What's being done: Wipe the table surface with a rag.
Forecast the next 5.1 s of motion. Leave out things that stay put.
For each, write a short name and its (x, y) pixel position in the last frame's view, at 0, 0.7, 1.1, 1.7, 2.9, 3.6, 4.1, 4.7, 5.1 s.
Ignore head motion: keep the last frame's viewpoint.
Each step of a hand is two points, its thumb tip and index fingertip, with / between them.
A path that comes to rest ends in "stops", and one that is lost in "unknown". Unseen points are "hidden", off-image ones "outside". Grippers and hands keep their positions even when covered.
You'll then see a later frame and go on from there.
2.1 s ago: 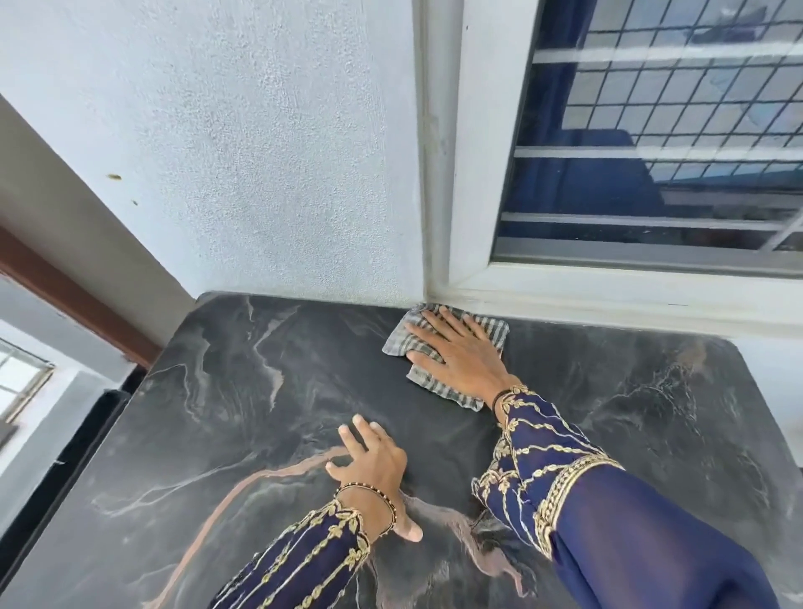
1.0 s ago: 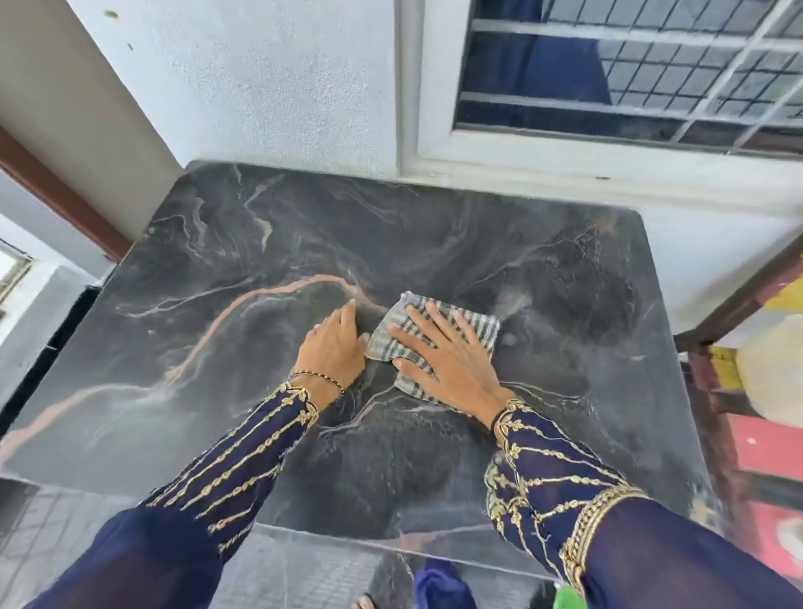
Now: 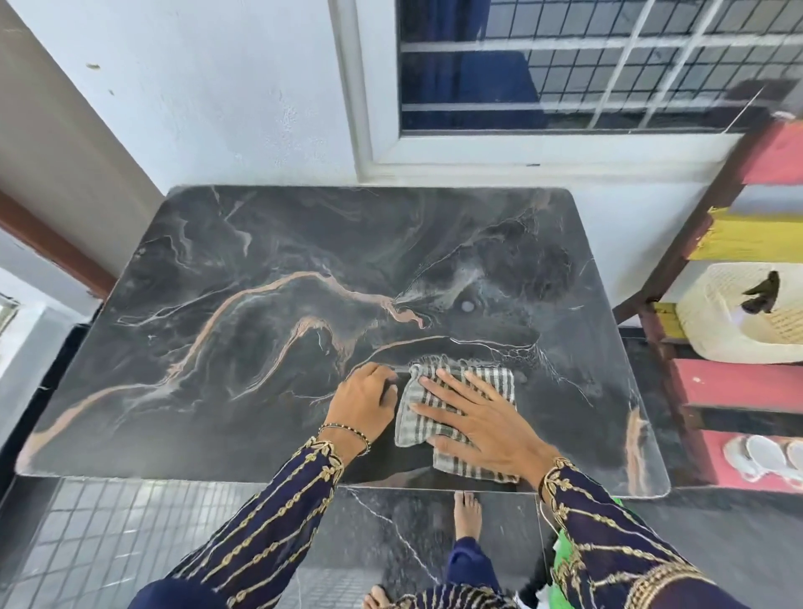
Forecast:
checkered rag: (457, 417) (466, 257) (456, 218) (542, 207) (573, 284) (611, 398) (611, 403) (561, 417) (628, 433)
left hand: (389, 383)/(395, 377) (458, 281)/(408, 235) (453, 286)/(405, 235) (454, 288)/(405, 237) (464, 308)/(446, 287) (452, 369)/(445, 349) (444, 360)/(450, 351) (459, 341)/(446, 331) (456, 343)/(445, 330)
right hand: (433, 435)/(414, 399) (441, 266)/(428, 241) (432, 218)/(425, 199) (517, 203)/(519, 186) (545, 277)/(552, 253) (580, 384)/(598, 352) (573, 382)/(590, 350) (536, 425)/(520, 389) (599, 440)/(589, 398)

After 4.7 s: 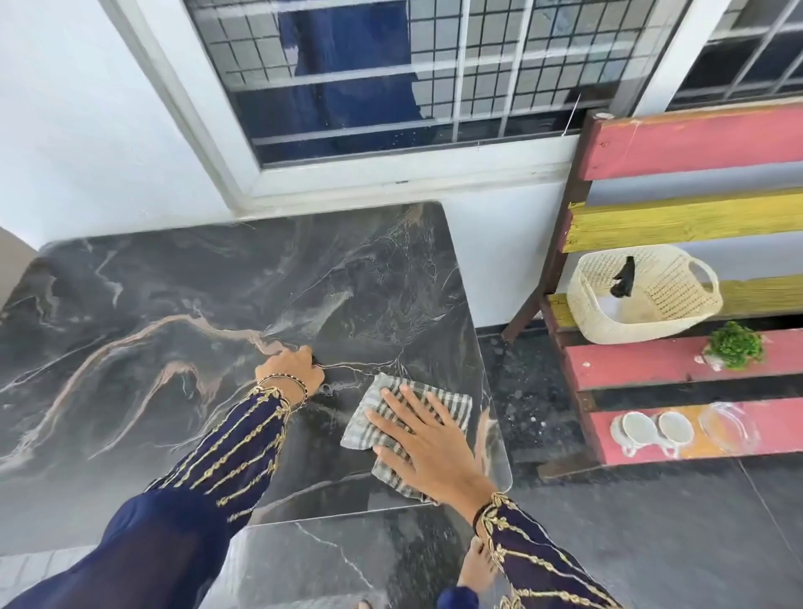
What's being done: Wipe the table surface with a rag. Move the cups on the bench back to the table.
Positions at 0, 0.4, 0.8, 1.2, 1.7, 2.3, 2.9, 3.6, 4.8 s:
checkered rag: (408, 431) (467, 439) (463, 452) (399, 468) (414, 471) (539, 375) (667, 287) (641, 300) (641, 300)
left hand: (310, 369)/(305, 359) (310, 370)/(306, 358) (315, 361)/(306, 363) (315, 358)/(301, 362) (313, 361)/(301, 361) (486, 323)/(480, 329) (616, 311)/(610, 322) (632, 365)/(623, 373) (623, 408)/(616, 402)
right hand: (381, 443)/(372, 408) (446, 448)/(439, 407) (439, 468)/(432, 425) (370, 488)/(363, 447) (393, 493)/(378, 452) (546, 347)/(539, 321) (688, 251)/(690, 256) (688, 311)/(688, 308) (664, 432)/(664, 400)

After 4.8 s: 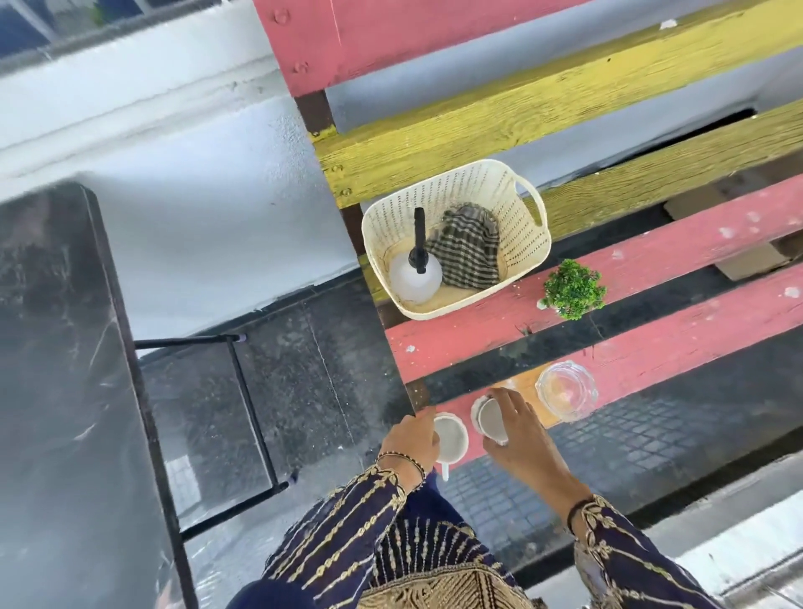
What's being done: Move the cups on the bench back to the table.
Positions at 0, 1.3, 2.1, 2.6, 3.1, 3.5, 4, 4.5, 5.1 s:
white cup: (447, 439) outside outside outside outside outside outside outside outside
white cup: (493, 418) (58, 587) outside outside outside outside outside outside outside
left hand: (432, 430)/(432, 412) outside outside outside outside outside outside outside outside
right hand: (486, 438)/(489, 391) outside/(41, 550) outside outside outside outside outside outside outside

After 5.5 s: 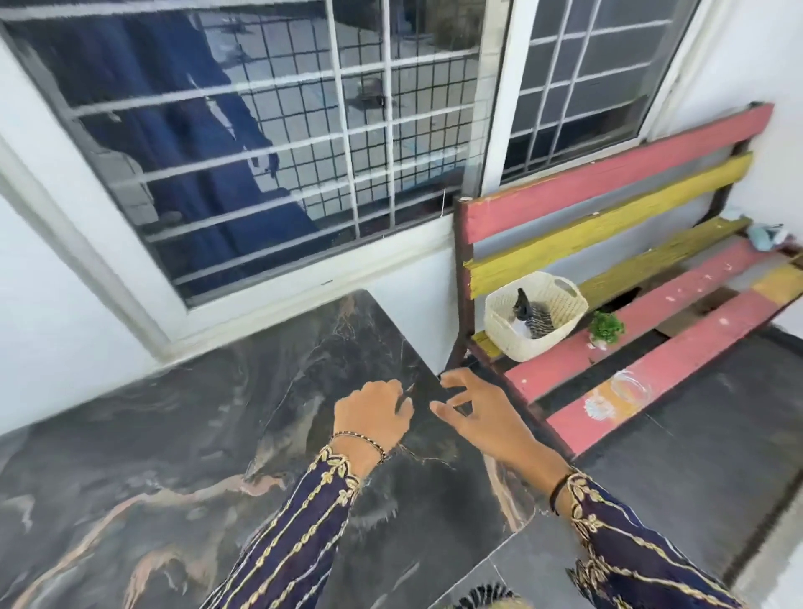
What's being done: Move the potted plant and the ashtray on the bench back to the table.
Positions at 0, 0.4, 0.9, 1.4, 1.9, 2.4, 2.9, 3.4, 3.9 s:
small potted plant: (606, 330) (606, 330) (606, 330) (608, 327) (607, 339) (569, 349) (439, 376) (264, 404) (197, 412)
clear glass ashtray: (630, 388) (630, 388) (630, 388) (625, 388) (625, 387) (584, 370) (489, 386) (340, 378) (291, 348)
left hand: (411, 394)/(401, 393) (503, 343)/(493, 347) (591, 327)/(584, 324) (608, 330)/(617, 315) (610, 335)/(612, 322) (570, 344)/(566, 329) (443, 379)/(430, 355) (261, 403)/(253, 381) (191, 410)/(182, 394)
right hand: (430, 403)/(440, 377) (525, 345)/(527, 335) (602, 368)/(602, 354) (619, 396)/(615, 365) (617, 394)/(616, 365) (579, 383)/(573, 347) (497, 417)/(467, 363) (342, 407)/(326, 352) (284, 369)/(287, 326)

